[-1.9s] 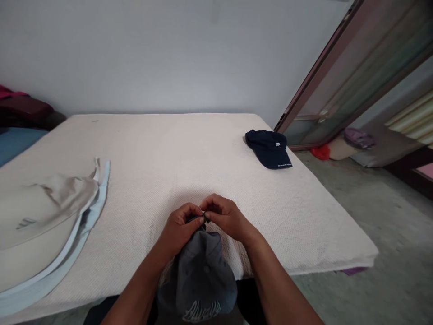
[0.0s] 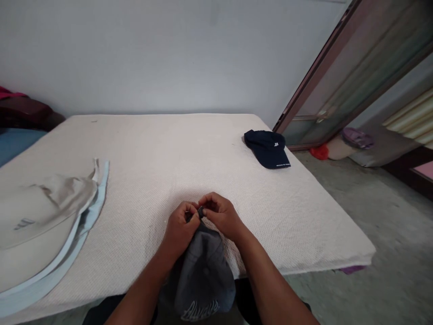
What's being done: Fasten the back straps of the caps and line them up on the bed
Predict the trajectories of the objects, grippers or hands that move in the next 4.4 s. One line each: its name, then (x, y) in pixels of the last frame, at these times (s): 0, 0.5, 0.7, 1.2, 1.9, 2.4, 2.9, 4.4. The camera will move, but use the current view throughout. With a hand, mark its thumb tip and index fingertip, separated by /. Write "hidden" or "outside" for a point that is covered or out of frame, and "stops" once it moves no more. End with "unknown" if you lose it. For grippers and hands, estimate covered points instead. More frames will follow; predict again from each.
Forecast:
right hand: (203, 212)/(201, 204) (203, 209)/(205, 210) (203, 209)/(206, 208) (202, 210)/(202, 207) (203, 209)/(205, 210) (204, 215)/(206, 214) stops

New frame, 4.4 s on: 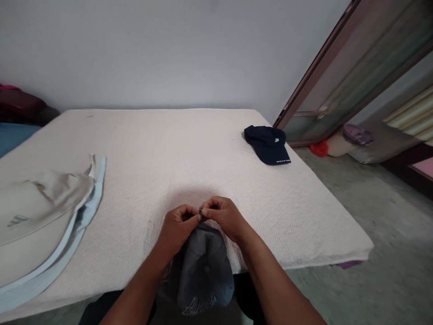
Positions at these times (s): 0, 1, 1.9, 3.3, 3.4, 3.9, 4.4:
gray Always cap: (202, 272) (201, 271) (189, 258) (177, 281) (182, 280) (194, 279) (193, 278)
left hand: (202, 214)/(200, 217) (204, 214)/(197, 217) (170, 194)/(172, 193) (187, 223)/(190, 224) (194, 228)/(196, 227) (208, 228)/(210, 234) (205, 225)/(208, 232)
right hand: (203, 211)/(206, 212) (202, 207)/(207, 209) (200, 217)/(197, 226) (205, 254)/(200, 259) (204, 234)/(201, 234) (216, 217)/(210, 217) (212, 221)/(211, 220)

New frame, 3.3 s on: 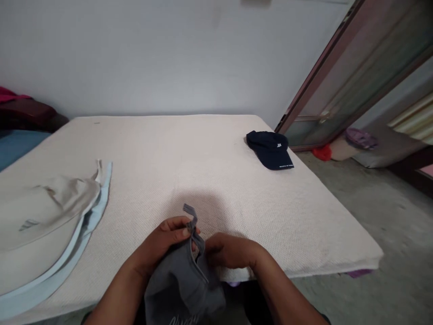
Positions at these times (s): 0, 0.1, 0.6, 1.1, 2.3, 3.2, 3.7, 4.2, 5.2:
gray Always cap: (183, 287) (188, 287) (200, 286) stops
left hand: (192, 229)/(195, 230) (199, 233)/(201, 233) (213, 234)/(214, 240) (210, 230)/(213, 238) (209, 229)/(212, 231) (210, 232)/(212, 235) (210, 232)/(214, 236) (208, 231)/(211, 233) (206, 231)/(202, 235)
right hand: (209, 261)/(205, 265) (209, 239)/(205, 240) (221, 223)/(215, 223) (217, 227)/(216, 226) (210, 222)/(214, 224) (209, 225)/(213, 228) (209, 227)/(213, 229) (210, 228)/(213, 229) (208, 231)/(209, 229)

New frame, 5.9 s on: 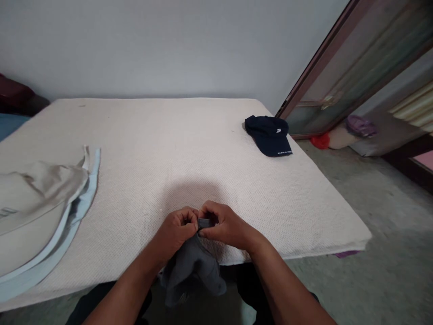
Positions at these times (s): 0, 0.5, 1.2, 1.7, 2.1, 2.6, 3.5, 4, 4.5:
gray Always cap: (193, 270) (194, 270) (196, 267) (197, 266) (198, 266) (198, 265) (197, 259) (178, 239) (168, 209)
left hand: (198, 227)/(194, 229) (199, 229)/(195, 230) (192, 217)/(195, 223) (197, 216)/(192, 220) (195, 216)/(192, 224) (197, 218)/(190, 224) (184, 210)/(194, 211) (162, 203)/(162, 200) (127, 185)/(131, 178)
right hand: (201, 234)/(203, 223) (201, 234)/(205, 224) (202, 233)/(207, 222) (199, 232)/(200, 217) (199, 230)/(205, 221) (198, 230)/(201, 221) (220, 198)/(219, 193) (213, 197)/(210, 196) (224, 215)/(217, 204)

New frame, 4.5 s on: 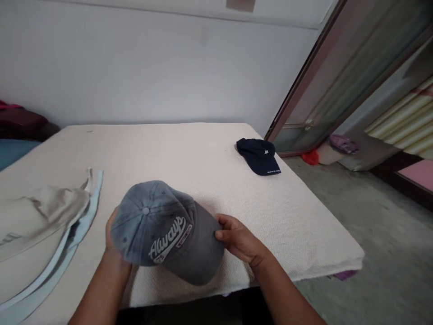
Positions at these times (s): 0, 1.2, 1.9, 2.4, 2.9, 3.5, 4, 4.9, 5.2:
gray Always cap: (166, 230) (233, 159) stops
beige Adidas cap: (30, 231) (30, 231) (30, 231) (30, 231) (12, 235) outside (10, 236) (35, 231) (112, 274)
left hand: (128, 207)/(133, 200) (166, 216)/(166, 213) (109, 225)/(106, 227) (82, 263)/(86, 261) outside outside outside/(3, 251) unknown
right hand: (218, 235)/(212, 224) (250, 167)/(252, 169) (174, 207)/(176, 205) (51, 252)/(56, 254) unknown

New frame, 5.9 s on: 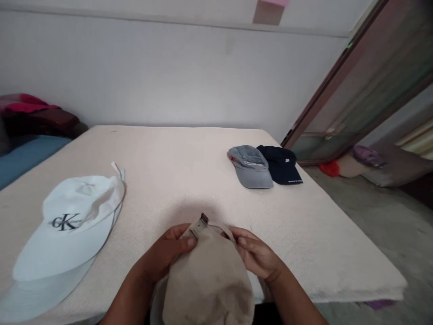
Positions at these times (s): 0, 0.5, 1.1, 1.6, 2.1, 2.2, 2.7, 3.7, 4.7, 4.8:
beige Adidas cap: (207, 280) (211, 281) (211, 287) (211, 290) (208, 292) (209, 293) (209, 298) (212, 297) (215, 303) (215, 304)
left hand: (198, 240)/(205, 232) (208, 229)/(211, 231) (213, 229)/(218, 233) (215, 235)/(216, 238) (214, 236)/(214, 237) (214, 235)/(214, 238) (217, 241)/(216, 246) (219, 240)/(226, 247) (223, 249)/(225, 253) (223, 251)/(224, 253)
right hand: (237, 240)/(223, 234) (245, 212)/(235, 214) (233, 222)/(232, 229) (229, 229)/(231, 237) (225, 238)/(226, 244) (226, 238)/(226, 244) (226, 241)/(228, 245) (228, 227)/(217, 232) (228, 243)/(220, 234) (226, 244)/(218, 235)

